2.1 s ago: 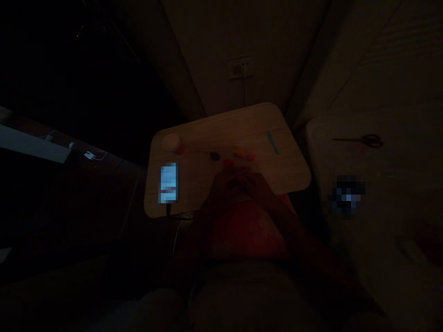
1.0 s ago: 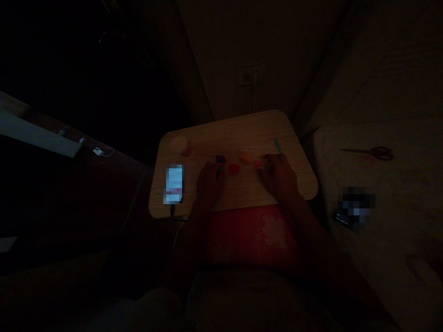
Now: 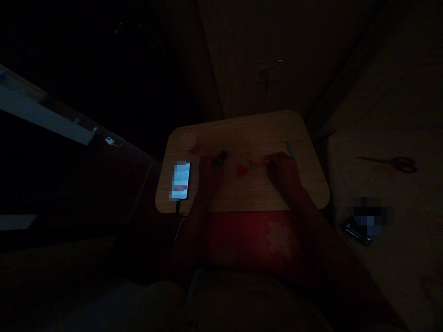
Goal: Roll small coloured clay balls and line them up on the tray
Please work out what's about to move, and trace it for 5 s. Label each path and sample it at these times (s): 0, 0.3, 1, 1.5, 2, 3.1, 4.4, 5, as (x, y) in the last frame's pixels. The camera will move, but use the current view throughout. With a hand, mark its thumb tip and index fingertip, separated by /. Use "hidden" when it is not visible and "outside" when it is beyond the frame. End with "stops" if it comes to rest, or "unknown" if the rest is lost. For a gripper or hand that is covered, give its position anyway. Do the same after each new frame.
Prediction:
red clay ball: (242, 170) (242, 170) (244, 170) (245, 170) (247, 170) (252, 173) (251, 175) (249, 177)
left hand: (219, 167)/(218, 160) (220, 166)/(217, 159) (243, 175)/(247, 170) (248, 170)/(250, 175) (249, 171)/(250, 165) (253, 183)/(256, 171) (253, 186)/(257, 173) (254, 189)/(257, 170)
right hand: (266, 161)/(263, 161) (266, 162)/(264, 161) (268, 164)/(268, 156) (263, 168)/(265, 152) (254, 172)/(254, 166) (249, 175)/(246, 178) stops

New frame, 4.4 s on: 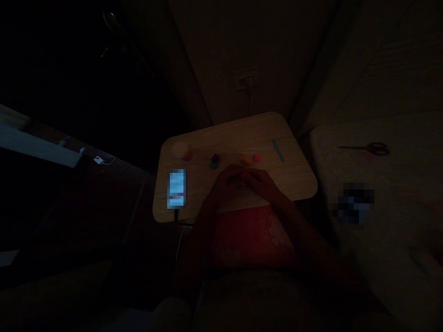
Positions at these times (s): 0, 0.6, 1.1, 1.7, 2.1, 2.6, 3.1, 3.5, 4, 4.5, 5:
red clay ball: (244, 174) (242, 176) (241, 173) (242, 173) (242, 173) (244, 172) (239, 176) (237, 176) (239, 177) (234, 169) (230, 167)
left hand: (247, 184)/(249, 172) (248, 187)/(249, 169) (248, 184)/(247, 165) (240, 177)/(243, 173) (243, 180)/(245, 168) (242, 181)/(246, 170) (245, 183)/(248, 169) (241, 177)/(246, 174) (244, 180)/(245, 170) (239, 173)/(237, 167) (236, 169)/(232, 164)
right hand: (242, 174)/(241, 182) (240, 176)/(239, 181) (239, 171)/(239, 182) (235, 175)/(235, 183) (238, 173)/(236, 179) (240, 174)/(240, 180) (238, 176)/(235, 183) (240, 175)/(235, 182) (237, 180)/(237, 175) (243, 171)/(240, 170) (243, 174)/(239, 172)

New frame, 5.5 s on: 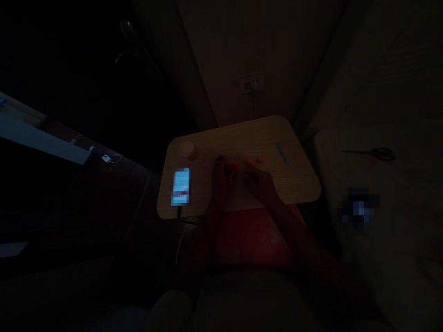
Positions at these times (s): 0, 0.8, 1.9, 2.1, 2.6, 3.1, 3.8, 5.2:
dark purple clay piece: (220, 159) (220, 159) (220, 159) (220, 159) (220, 159) (216, 158) (219, 159) (244, 179)
left hand: (237, 168)/(232, 171) (219, 170)/(214, 163) (213, 171)/(212, 163) (217, 170)/(212, 162) (223, 160)/(221, 156) (219, 163)/(217, 153) (224, 162)/(218, 153) (242, 178)/(243, 174)

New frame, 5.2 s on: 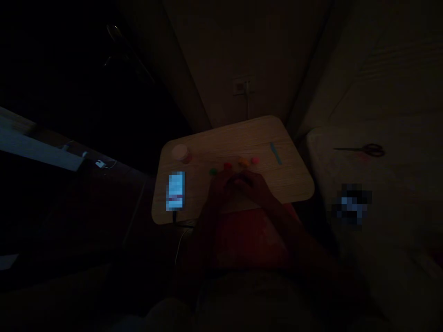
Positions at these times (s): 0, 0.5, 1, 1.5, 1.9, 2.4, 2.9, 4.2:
left hand: (237, 180)/(238, 175) (239, 183)/(238, 173) (240, 183)/(241, 174) (242, 184)/(246, 172) (244, 186)/(247, 174) (244, 187)/(246, 176) (241, 185)/(246, 179) (241, 183)/(239, 176)
right hand: (234, 181)/(236, 183) (236, 178)/(236, 183) (236, 180)/(233, 180) (235, 184)/(232, 185) (236, 183)/(235, 187) (245, 173)/(234, 179) (234, 186)/(233, 186) (239, 177)/(240, 183)

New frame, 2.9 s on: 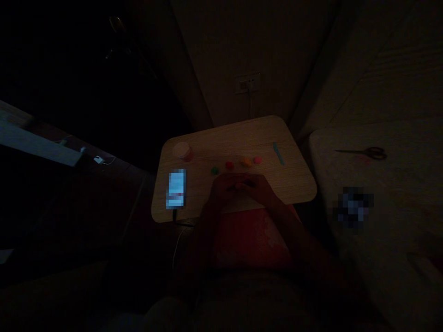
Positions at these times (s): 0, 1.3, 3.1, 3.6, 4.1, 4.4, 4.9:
dark purple clay piece: (239, 185) (236, 179) (178, 149) (175, 143) (170, 144) (171, 143) (243, 176)
left hand: (243, 185)/(248, 179) (243, 183)/(240, 176) (182, 149)/(182, 149) (177, 144)/(175, 143) (170, 144)/(167, 142) (168, 143)/(165, 139) (246, 173)/(244, 170)
right hand: (235, 186)/(235, 185) (241, 177)/(241, 183) (241, 177)/(247, 188) (240, 177)/(247, 188) (240, 178)/(247, 188) (240, 178)/(247, 188) (254, 174)/(242, 173)

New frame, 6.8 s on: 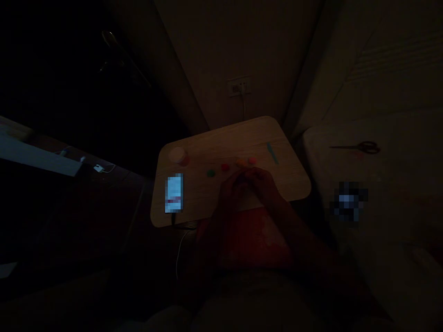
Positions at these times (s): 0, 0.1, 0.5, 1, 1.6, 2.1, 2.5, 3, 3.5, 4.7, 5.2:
left hand: (249, 183)/(247, 169) (247, 181)/(246, 170) (239, 176)/(243, 176) (246, 181)/(251, 169) (247, 185)/(248, 170) (248, 185)/(251, 172) (247, 184)/(253, 170) (251, 190)/(253, 169) (243, 178)/(246, 169) (239, 177)/(238, 176) (242, 179)/(240, 178)
right hand: (243, 174)/(246, 177) (244, 173)/(246, 177) (238, 182)/(242, 180) (241, 177)/(238, 177) (243, 179)/(243, 187) (247, 176)/(244, 185) (247, 180)/(243, 183) (245, 181)/(242, 179) (239, 183)/(237, 177) (239, 180)/(237, 175) (240, 180)/(237, 177)

